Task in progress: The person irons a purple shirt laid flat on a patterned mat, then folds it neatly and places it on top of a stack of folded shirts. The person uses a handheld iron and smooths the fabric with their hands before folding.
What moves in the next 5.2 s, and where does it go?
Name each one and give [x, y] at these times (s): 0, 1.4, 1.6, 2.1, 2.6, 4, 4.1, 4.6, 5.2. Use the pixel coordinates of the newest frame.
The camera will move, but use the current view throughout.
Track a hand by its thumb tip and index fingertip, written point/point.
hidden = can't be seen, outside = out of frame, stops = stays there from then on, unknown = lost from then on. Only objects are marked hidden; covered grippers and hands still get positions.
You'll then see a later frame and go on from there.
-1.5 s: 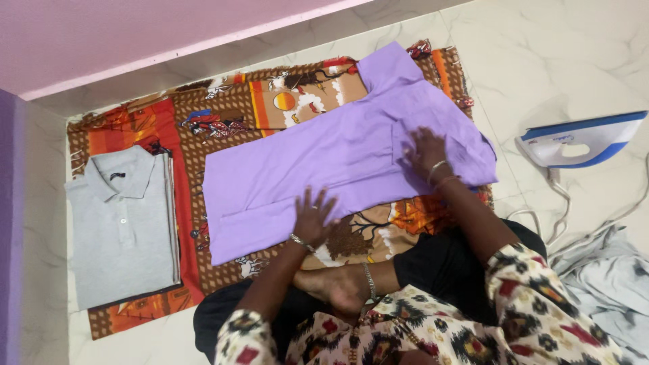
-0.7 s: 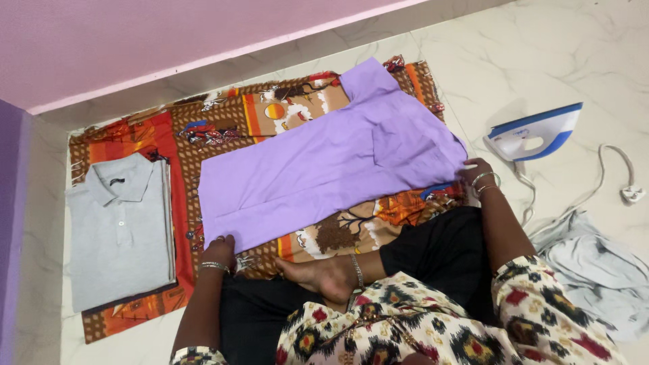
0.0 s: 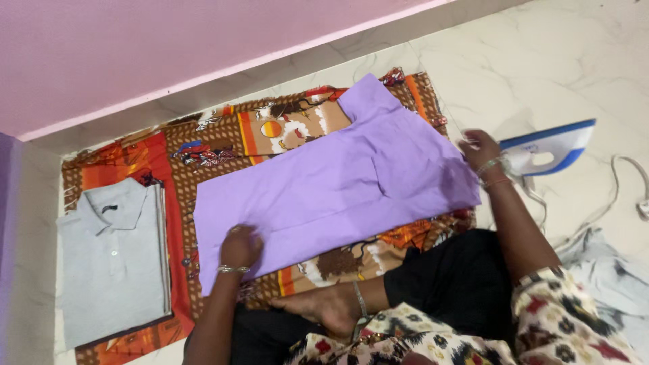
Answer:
purple shirt: [335, 193] [322, 183] [327, 186] [338, 204] [346, 201] [349, 202] [348, 201] [355, 200] [344, 206]
left hand: [262, 239]/[257, 229] [197, 180]/[188, 169] [192, 191]/[187, 186] [207, 239]/[208, 232] [208, 242]/[206, 238] [196, 224]/[199, 217] [191, 221]/[196, 220] [199, 217]/[199, 222] [205, 231]/[199, 223]
right hand: [455, 143]/[462, 134] [385, 68]/[386, 63] [408, 95]/[409, 87] [442, 169]/[440, 163] [448, 185]/[437, 182] [249, 218]/[242, 211] [246, 213]/[242, 205] [283, 195]/[279, 175] [368, 207]/[365, 190]

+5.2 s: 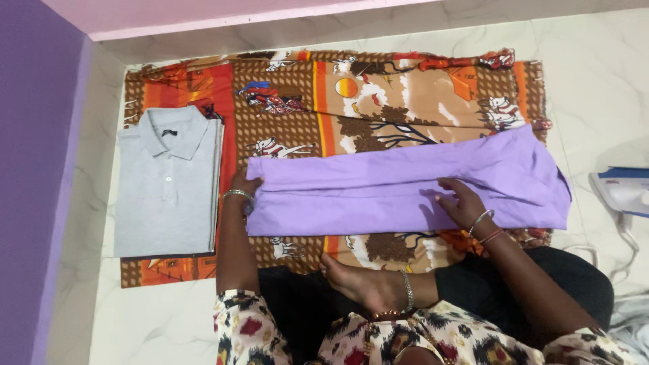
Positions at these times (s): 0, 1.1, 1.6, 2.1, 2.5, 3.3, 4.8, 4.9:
purple shirt: [406, 191] [396, 183] [403, 186] [403, 189] [405, 189] [407, 188] [395, 179] [395, 179]
left hand: [262, 178]/[257, 169] [299, 178]/[283, 159] [296, 175]/[279, 158] [259, 160]/[261, 156] [257, 159]/[248, 163] [254, 154]/[263, 147] [372, 174]/[355, 145] [374, 173]/[354, 145]
right hand: [439, 199]/[441, 180] [474, 164]/[487, 144] [478, 166]/[491, 145] [482, 168]/[495, 146] [482, 169]/[496, 146] [483, 169]/[496, 146] [493, 188]/[493, 172] [491, 200]/[492, 184]

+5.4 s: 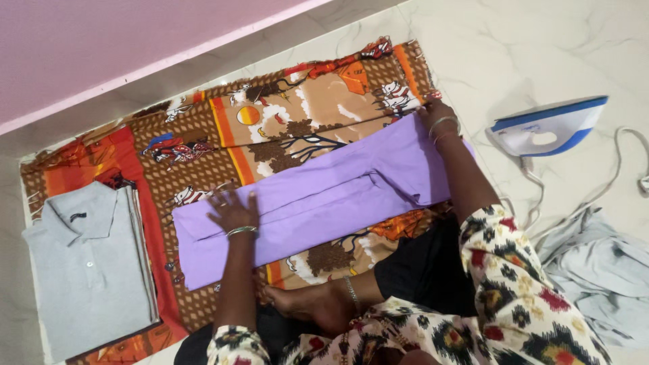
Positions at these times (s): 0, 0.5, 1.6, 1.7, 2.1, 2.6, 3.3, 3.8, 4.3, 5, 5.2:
purple shirt: [324, 198] [336, 191] [327, 189] [329, 189] [330, 190] [329, 188] [331, 184] [328, 186] [324, 190] stops
left hand: [255, 194]/[228, 183] [242, 199]/[208, 191] [398, 200]/[384, 174] [398, 200]/[384, 174] [395, 193]/[378, 171] [381, 196]/[377, 174] [403, 214]/[423, 189] [402, 215]/[424, 193] [397, 172]/[398, 171] [380, 157]/[385, 166] [379, 157]/[385, 166]
right hand: [417, 111]/[424, 103] [440, 103]/[452, 99] [420, 190]/[413, 175] [421, 201]/[414, 185] [429, 210]/[420, 195] [437, 148]/[440, 142] [448, 106]/[448, 97] [461, 90]/[455, 96] [440, 201]/[445, 188] [414, 190]/[418, 169] [412, 182]/[411, 176]

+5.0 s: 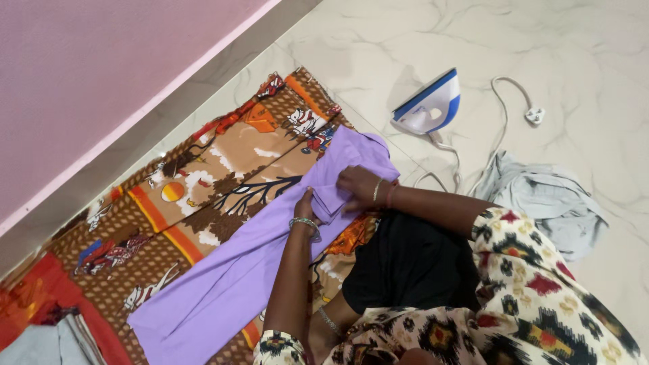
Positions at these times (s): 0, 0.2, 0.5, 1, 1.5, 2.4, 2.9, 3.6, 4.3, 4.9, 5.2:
purple shirt: [269, 243] [270, 241] [269, 241] [271, 245] [273, 244] [286, 241] [280, 240] [275, 243] [298, 227] [310, 226] [307, 223]
left hand: [311, 187]/[319, 192] [309, 187]/[319, 192] [311, 187]/[319, 194] [304, 186]/[307, 184] [297, 176]/[303, 175] [192, 279]/[167, 269] [217, 276]/[190, 268] [185, 303]/[157, 304] [186, 364]/outside [201, 348]/outside [203, 351]/[180, 352]
right hand: [348, 208]/[343, 187] [345, 200]/[342, 195] [352, 148]/[356, 140] [348, 168]/[356, 166] [350, 164]/[355, 162] [332, 184]/[325, 170] [321, 199]/[311, 177] [335, 150]/[330, 130] [252, 248]/[240, 234] [159, 339]/[170, 321] [158, 356]/[145, 321]

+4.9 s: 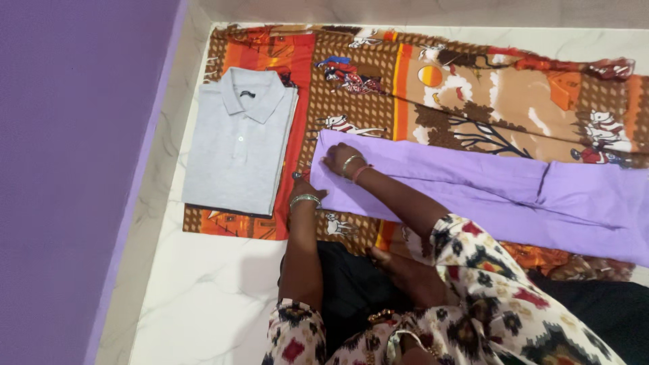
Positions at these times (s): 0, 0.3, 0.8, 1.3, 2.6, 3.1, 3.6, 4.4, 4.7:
purple shirt: [487, 196] [485, 191] [490, 196] [503, 191] [511, 184] [528, 183] [524, 183] [537, 182] [532, 182]
left hand: [326, 192]/[293, 175] [323, 194]/[308, 180] [357, 190]/[351, 171] [453, 217]/[455, 194] [419, 199]/[415, 176] [444, 220]/[453, 191] [446, 216]/[457, 198] [494, 205]/[488, 165] [497, 207]/[488, 166]
right hand: [320, 159]/[330, 156] [311, 168]/[320, 141] [359, 148]/[351, 146] [448, 174]/[443, 161] [574, 188]/[588, 159] [591, 192]/[606, 163] [593, 192]/[602, 167] [497, 182]/[505, 159] [544, 173]/[560, 154]

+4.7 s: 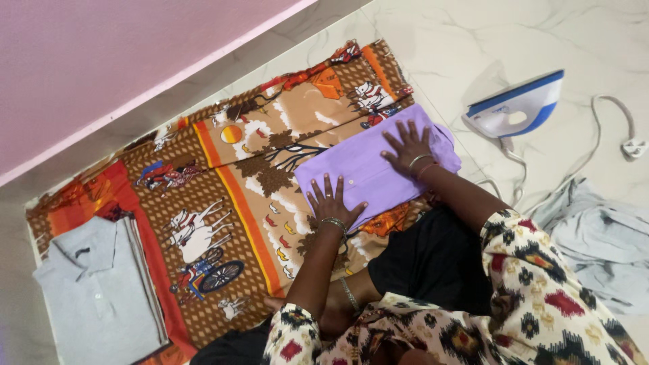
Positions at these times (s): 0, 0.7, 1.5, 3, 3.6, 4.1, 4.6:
purple shirt: [377, 167] [376, 172] [377, 171] [377, 164] [386, 159] [390, 159] [392, 162]
left hand: [366, 205]/[340, 175] [298, 158]/[298, 156] [308, 160]/[304, 164] [363, 203]/[344, 169] [346, 234]/[340, 221] [354, 229]/[345, 217] [348, 228]/[348, 218]
right hand: [381, 155]/[382, 133] [385, 151]/[387, 129] [385, 151]/[387, 129] [402, 133]/[409, 112] [448, 155]/[466, 158] [450, 154]/[465, 139] [454, 151]/[464, 132]

